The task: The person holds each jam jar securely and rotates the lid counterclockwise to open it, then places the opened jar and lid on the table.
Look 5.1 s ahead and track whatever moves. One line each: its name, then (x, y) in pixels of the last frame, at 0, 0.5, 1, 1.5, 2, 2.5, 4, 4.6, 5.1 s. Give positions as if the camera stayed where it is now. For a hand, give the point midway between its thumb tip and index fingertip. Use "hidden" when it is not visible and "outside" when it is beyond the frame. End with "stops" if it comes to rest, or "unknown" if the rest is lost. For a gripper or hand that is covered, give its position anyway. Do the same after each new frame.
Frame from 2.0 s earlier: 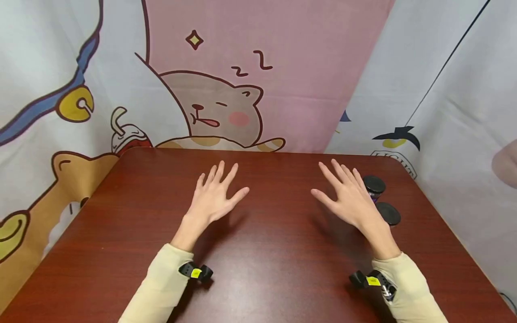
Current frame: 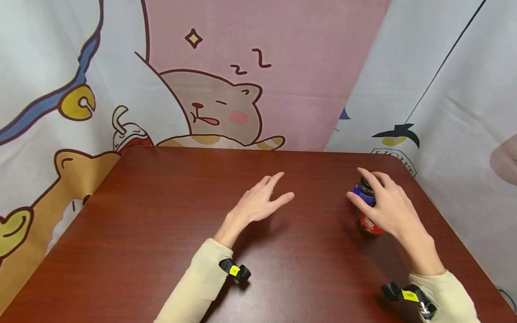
glass jam jar with red label: (374, 223) (374, 223) (374, 223) (374, 223) (374, 223) (374, 223) (369, 222) (367, 221) (364, 218)
left hand: (294, 183) (304, 187) (318, 194) (329, 199) (340, 205) (349, 212) (372, 220) stops
right hand: (360, 183) (365, 186) (370, 190) (378, 196) (379, 200) (379, 206) (376, 212) (375, 213) (372, 210)

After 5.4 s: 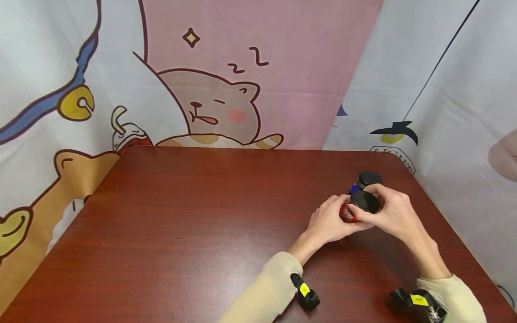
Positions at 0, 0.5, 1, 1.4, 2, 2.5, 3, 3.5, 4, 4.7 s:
glass jam jar with red label: (355, 211) (345, 208) (335, 206) (326, 203) (310, 198) (291, 195) (276, 194) (265, 193) stops
black jar lid with white underside: (365, 201) (354, 198) (344, 196) (334, 191) (318, 185) (299, 182) (282, 182) (270, 180) stops
left hand: (367, 214) (357, 214) (348, 212) (338, 208) (323, 202) (305, 198) (290, 198) (279, 196) (275, 193) (275, 193)
right hand: (365, 203) (353, 201) (343, 199) (333, 195) (318, 188) (298, 186) (282, 185) (271, 184) (267, 182) (268, 180)

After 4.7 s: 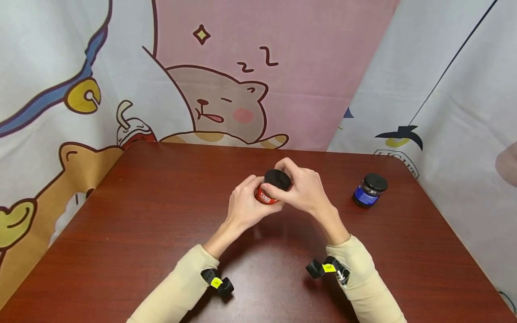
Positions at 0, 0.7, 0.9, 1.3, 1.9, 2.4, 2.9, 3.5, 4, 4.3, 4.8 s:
left hand: (282, 193) (285, 201) (288, 199) (282, 194) (280, 193) (284, 200) (289, 201) (280, 194) (279, 192) (280, 194) (285, 201)

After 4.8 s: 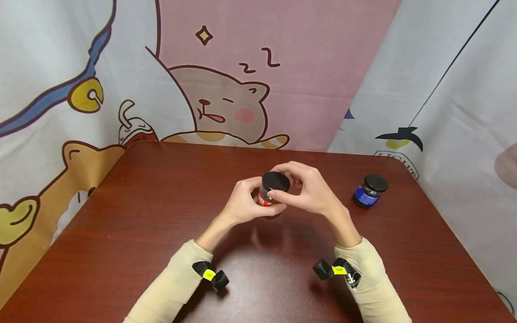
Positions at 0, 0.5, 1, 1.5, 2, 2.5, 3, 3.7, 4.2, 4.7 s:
glass jam jar with red label: (271, 197) (273, 203) (273, 202) (268, 198) (256, 192) (247, 187) (234, 181) (222, 178) (212, 177) (205, 178)
black jar lid with white underside: (275, 182) (277, 183) (282, 176) (283, 169) (279, 168) (272, 170) (266, 171) (253, 173) (246, 178) (242, 180)
left hand: (286, 200) (288, 204) (288, 206) (283, 203) (271, 197) (259, 193) (246, 188) (233, 183) (223, 181) (216, 182)
right hand: (277, 185) (276, 186) (283, 179) (287, 172) (284, 171) (277, 175) (270, 175) (257, 177) (249, 182) (245, 183)

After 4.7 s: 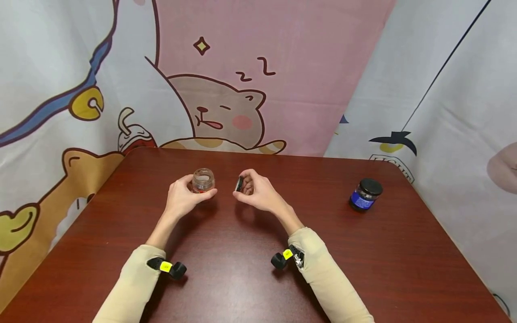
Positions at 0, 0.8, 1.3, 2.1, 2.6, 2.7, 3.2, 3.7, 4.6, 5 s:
glass jam jar with red label: (203, 183) (197, 183) (192, 183) (188, 184) stops
black jar lid with white underside: (239, 185) (223, 196) (219, 196) (212, 197) stops
left hand: (214, 187) (207, 187) (203, 186) (197, 186) (195, 186) (195, 186) (193, 181) (193, 172) (190, 162) (201, 162)
right hand: (242, 187) (226, 197) (223, 198) (218, 200) (217, 198) (218, 197) (219, 195) (223, 192) (236, 187) (240, 187)

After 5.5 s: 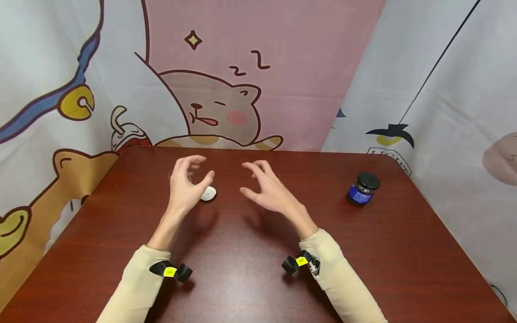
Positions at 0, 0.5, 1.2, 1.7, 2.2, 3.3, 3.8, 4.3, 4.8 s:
left hand: (214, 167) (227, 171) (241, 170) (246, 172) (259, 175) (287, 181) (296, 184) (307, 186) (317, 189)
right hand: (247, 177) (262, 175) (281, 173) (298, 170) (316, 170) (351, 170) (363, 172) (370, 175) (369, 178)

